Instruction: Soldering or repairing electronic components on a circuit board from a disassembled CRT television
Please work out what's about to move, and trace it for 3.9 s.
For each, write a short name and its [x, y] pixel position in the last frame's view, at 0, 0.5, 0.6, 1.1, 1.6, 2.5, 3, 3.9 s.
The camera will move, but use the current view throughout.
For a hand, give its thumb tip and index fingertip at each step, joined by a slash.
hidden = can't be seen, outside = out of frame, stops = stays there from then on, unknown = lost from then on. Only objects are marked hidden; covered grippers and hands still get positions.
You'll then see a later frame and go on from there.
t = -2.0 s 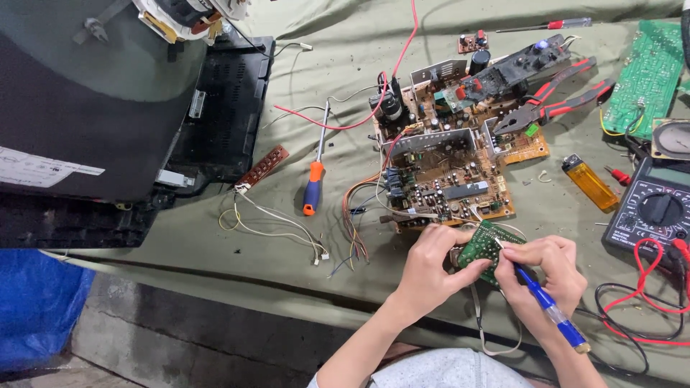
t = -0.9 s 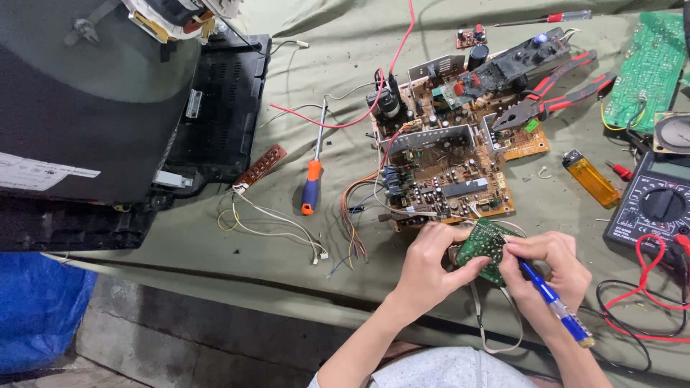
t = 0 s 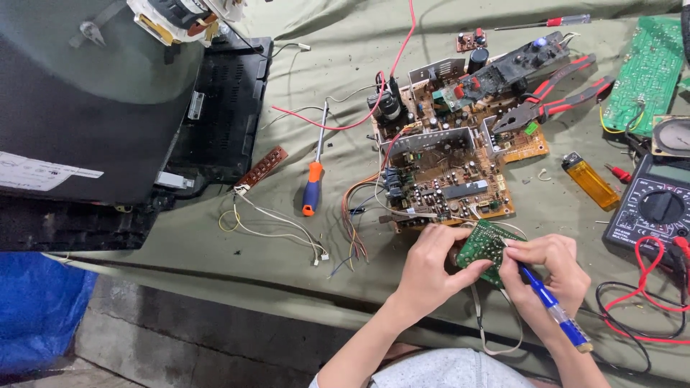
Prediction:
small square green circuit board: [486, 250] [485, 251] [485, 251] [486, 253] [486, 253] [486, 253] [490, 255] [504, 265]
blue tester screwdriver: [550, 301] [550, 300] [550, 301] [557, 305] [555, 303] [549, 303] [558, 312] [579, 258]
left hand: [488, 262]/[471, 237] [487, 262]/[470, 242] [487, 262]/[470, 240] [487, 263]/[470, 244] [487, 264]/[470, 245] [489, 264]/[471, 245] [489, 264]/[471, 245] [505, 273]/[481, 233]
right hand: [508, 246]/[512, 257] [504, 246]/[511, 256] [509, 247]/[513, 258] [513, 247]/[518, 257] [508, 248]/[512, 258] [504, 251]/[508, 258] [522, 253]/[518, 261] [576, 217]/[580, 207]

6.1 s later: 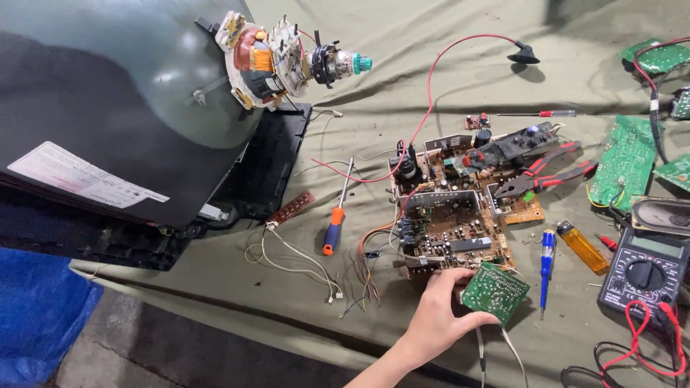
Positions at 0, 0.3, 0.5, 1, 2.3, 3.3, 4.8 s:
brown teddy-bear print cloth: hidden [631, 291] [620, 309] [618, 316] [640, 314] [629, 306] [626, 307]
left hand: [496, 321]/[473, 275] [494, 321]/[473, 272] [496, 319]/[474, 272] [495, 317]/[473, 271] [498, 315]/[484, 262] [496, 315]/[483, 263] [492, 315]/[478, 274]

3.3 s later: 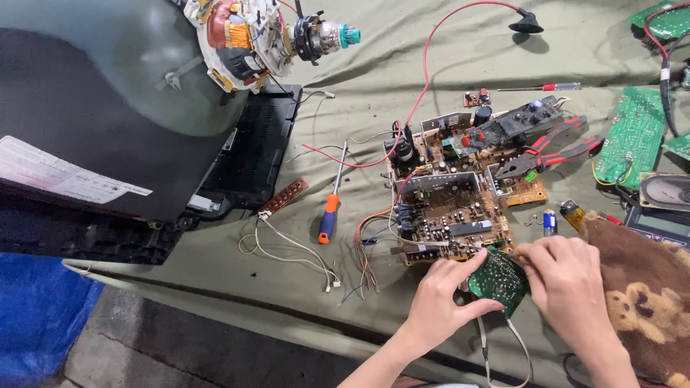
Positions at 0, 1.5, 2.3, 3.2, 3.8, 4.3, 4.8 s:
brown teddy-bear print cloth: [640, 293] [637, 293] [627, 303] [631, 300] [638, 301] outside outside
left hand: [499, 306]/[485, 251] [495, 306]/[480, 264] [492, 310]/[481, 270] [494, 309]/[478, 268] stops
right hand: [524, 265]/[520, 252] [549, 256]/[542, 241] [511, 274]/[509, 265] [533, 277]/[535, 264] [516, 274]/[510, 259] outside outside

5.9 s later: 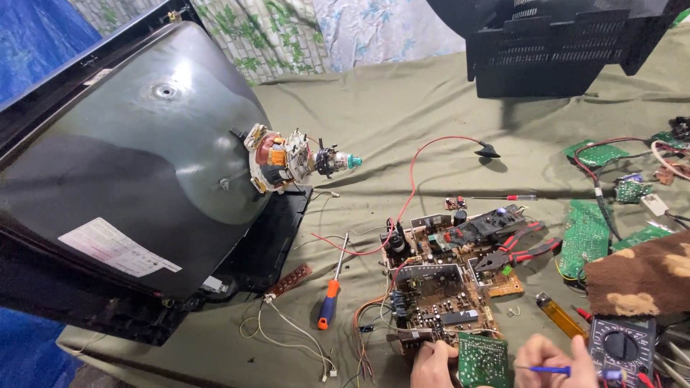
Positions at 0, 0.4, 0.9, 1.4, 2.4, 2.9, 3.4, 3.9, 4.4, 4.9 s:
blue tester screwdriver: [563, 371] [526, 377] [506, 376] [509, 378] outside outside outside outside outside outside
left hand: [499, 366]/[457, 363] [496, 387]/[454, 359] [484, 368]/[454, 354] [479, 375]/[466, 330] outside/[468, 338] outside/[471, 338] stops
right hand: [576, 328]/[534, 361] [494, 345]/[488, 354] [484, 359]/[487, 361] [483, 361]/[489, 361] [480, 367]/[483, 374] [481, 374]/[486, 381] [479, 374]/[485, 378] stops

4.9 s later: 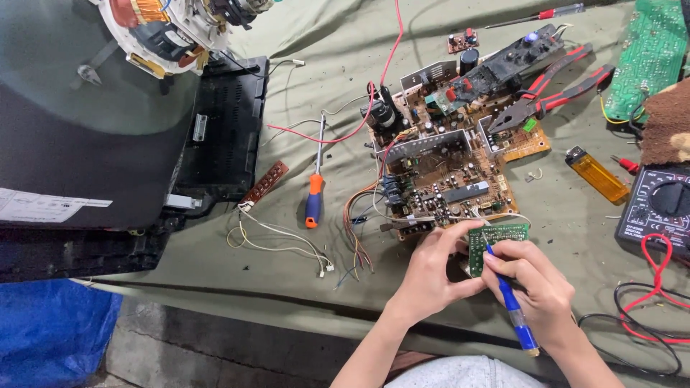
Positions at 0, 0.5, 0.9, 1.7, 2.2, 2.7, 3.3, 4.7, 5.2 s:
blue tester screwdriver: [512, 304] [516, 301] [531, 298] [531, 300] [529, 296] [532, 300] [533, 297] stops
right hand: [487, 265]/[496, 267] [485, 261]/[494, 265] [496, 254]/[500, 262] [494, 255]/[497, 262] [495, 252]/[496, 258] [496, 252]/[500, 262] [498, 252]/[500, 259] stops

